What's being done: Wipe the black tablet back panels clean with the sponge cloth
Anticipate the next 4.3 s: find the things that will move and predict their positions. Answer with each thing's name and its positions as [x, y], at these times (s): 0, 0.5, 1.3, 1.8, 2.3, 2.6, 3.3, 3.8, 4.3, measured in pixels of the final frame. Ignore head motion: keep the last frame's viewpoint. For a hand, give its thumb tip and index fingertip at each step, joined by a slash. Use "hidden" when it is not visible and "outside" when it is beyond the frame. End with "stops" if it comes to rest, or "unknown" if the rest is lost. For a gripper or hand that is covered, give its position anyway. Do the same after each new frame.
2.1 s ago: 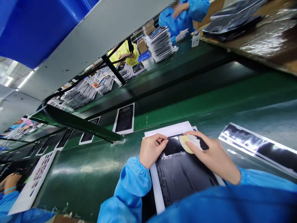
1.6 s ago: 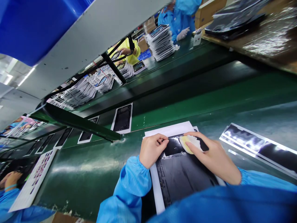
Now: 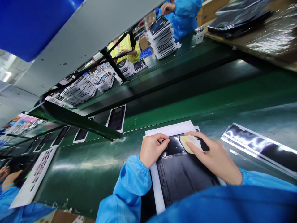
yellow and white sponge cloth: [189, 144] [190, 144] [189, 144] [190, 144] [172, 145] [193, 141] [210, 135] [204, 135] [203, 142]
black tablet back panel on white sheet: [186, 173] [186, 173] [186, 173] [186, 173] [186, 173] [186, 173] [186, 173] [180, 163] [187, 159]
small black film patch: [176, 146] [176, 146] [175, 146] [175, 145] [175, 145] [175, 145] [175, 145] [172, 142] [171, 127]
left hand: [166, 140]/[170, 141] [168, 141]/[170, 138] [167, 144]/[168, 137] [163, 152]/[168, 149] [158, 158]/[166, 155] [159, 156]/[168, 152] [181, 139]/[178, 137] [170, 131]/[169, 134] [153, 120]/[148, 105]
right hand: [187, 141]/[184, 136] [187, 142]/[184, 136] [187, 143]/[185, 137] [186, 142]/[184, 137] [170, 142]/[169, 139] [186, 139]/[185, 134] [208, 126]/[202, 130] [203, 124]/[195, 124] [202, 132]/[195, 131]

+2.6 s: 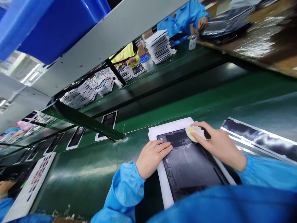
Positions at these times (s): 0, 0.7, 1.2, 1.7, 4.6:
yellow and white sponge cloth: [194, 133] [209, 127] [204, 127] [204, 130] outside
black tablet back panel on white sheet: [190, 167] [190, 167] [185, 155] [192, 148] [151, 123]
long glossy film backing strip: [261, 139] [261, 139] [261, 139] [261, 139] [289, 156]
small black film patch: [177, 139] [177, 139] [175, 138] [173, 123] hidden
left hand: [164, 150]/[172, 146] [183, 133]/[180, 132] [173, 127]/[172, 130] [157, 116]/[152, 102] outside/[291, 146]
right hand: [188, 132]/[187, 128] [207, 118]/[202, 123] [202, 116]/[195, 118] [202, 122]/[196, 122] outside

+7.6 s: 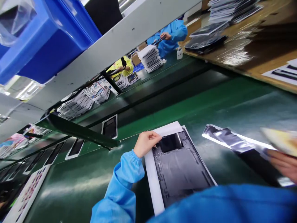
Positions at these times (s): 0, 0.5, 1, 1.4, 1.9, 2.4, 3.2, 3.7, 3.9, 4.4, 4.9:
yellow and white sponge cloth: hidden [184, 138] [184, 139] [184, 139] [183, 139] [184, 140] [183, 140] [167, 142] [185, 137] [197, 134] [201, 134]
left hand: [163, 138]/[160, 140] [164, 137]/[161, 140] [164, 137]/[161, 141] [163, 138]/[162, 140] [163, 138]/[162, 141] [163, 142]/[162, 140] [159, 150]/[165, 143] [159, 154]/[169, 152] [156, 154]/[168, 152] [176, 151]/[182, 146] [176, 143]/[180, 136]

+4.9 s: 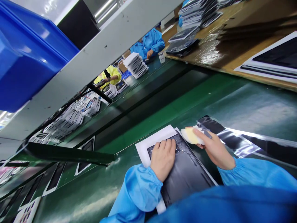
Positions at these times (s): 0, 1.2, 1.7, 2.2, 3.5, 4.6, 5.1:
yellow and white sponge cloth: [193, 136] [183, 137] [211, 156] [240, 177] [260, 195] [197, 164] [185, 137]
black tablet back panel on white sheet: [181, 172] [174, 158] [129, 124] [119, 132] [109, 140] stops
long glossy film backing strip: [231, 139] [231, 139] [231, 139] [231, 139] [233, 142] [243, 139] [243, 139]
small black film patch: hidden [162, 130] [124, 116] hidden hidden hidden hidden
small black film patch: hidden hidden hidden hidden [219, 125] [176, 149] [166, 144]
left hand: [171, 148]/[174, 140] [142, 139]/[136, 129] [121, 128]/[122, 127] [116, 124]/[119, 121] [242, 143]/[233, 140] [165, 145]/[168, 143] [155, 141]/[157, 140]
right hand: [190, 130]/[186, 131] [178, 129]/[177, 129] unknown

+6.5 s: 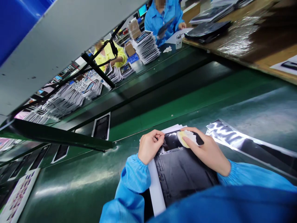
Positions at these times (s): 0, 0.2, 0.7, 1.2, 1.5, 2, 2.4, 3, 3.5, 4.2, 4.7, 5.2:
yellow and white sponge cloth: [187, 138] [186, 138] [186, 138] [186, 139] [186, 139] [186, 139] [186, 139] [186, 139] [166, 141] [203, 137] [204, 153] [200, 152]
left hand: [162, 137]/[164, 137] [162, 137]/[164, 137] [162, 137]/[164, 138] [162, 137]/[164, 138] [162, 138]/[164, 135] [163, 139]/[163, 135] [163, 139]/[164, 136] [159, 151]/[165, 145] [157, 157]/[164, 151] [171, 151]/[178, 145] [168, 133]/[167, 136] [167, 135]/[167, 139]
right hand: [183, 136]/[181, 132] [183, 136]/[181, 132] [182, 136]/[180, 132] [182, 136]/[180, 132] [182, 137]/[180, 133] [182, 137]/[180, 133] [182, 137]/[180, 133] [182, 138]/[180, 133] [167, 138]/[165, 136] [200, 134]/[199, 131] [204, 142]/[194, 140] [199, 139]/[187, 136]

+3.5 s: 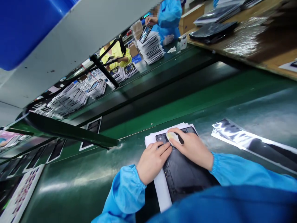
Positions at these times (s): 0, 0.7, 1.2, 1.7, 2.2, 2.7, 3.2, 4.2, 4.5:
yellow and white sponge cloth: [173, 138] [212, 134] [213, 151] [210, 149] [209, 157] [273, 152] [292, 203] [250, 177] outside
black tablet back panel on white sheet: [187, 167] [187, 167] [187, 167] [186, 168] [196, 171] [190, 109] [166, 104] [163, 107] [163, 107]
small black film patch: [174, 141] [174, 141] [174, 141] [174, 142] [178, 140] [188, 84] hidden hidden hidden
small black film patch: hidden hidden hidden hidden hidden hidden [240, 132] [244, 135] [242, 119]
left hand: [164, 154]/[171, 148] [178, 149]/[185, 143] [174, 131]/[173, 133] [174, 133]/[174, 137] [173, 129]/[172, 120] [164, 110]/[164, 104] [160, 100]/[156, 97] [242, 145]/[243, 133] [240, 124]/[244, 121]
right hand: [175, 135]/[172, 133] [209, 131]/[207, 129] [214, 139]/[203, 138] [209, 136]/[195, 134] [213, 144]/[202, 144] [282, 143]/[274, 126] outside/[279, 175] [242, 164]/[233, 165] outside/[275, 179]

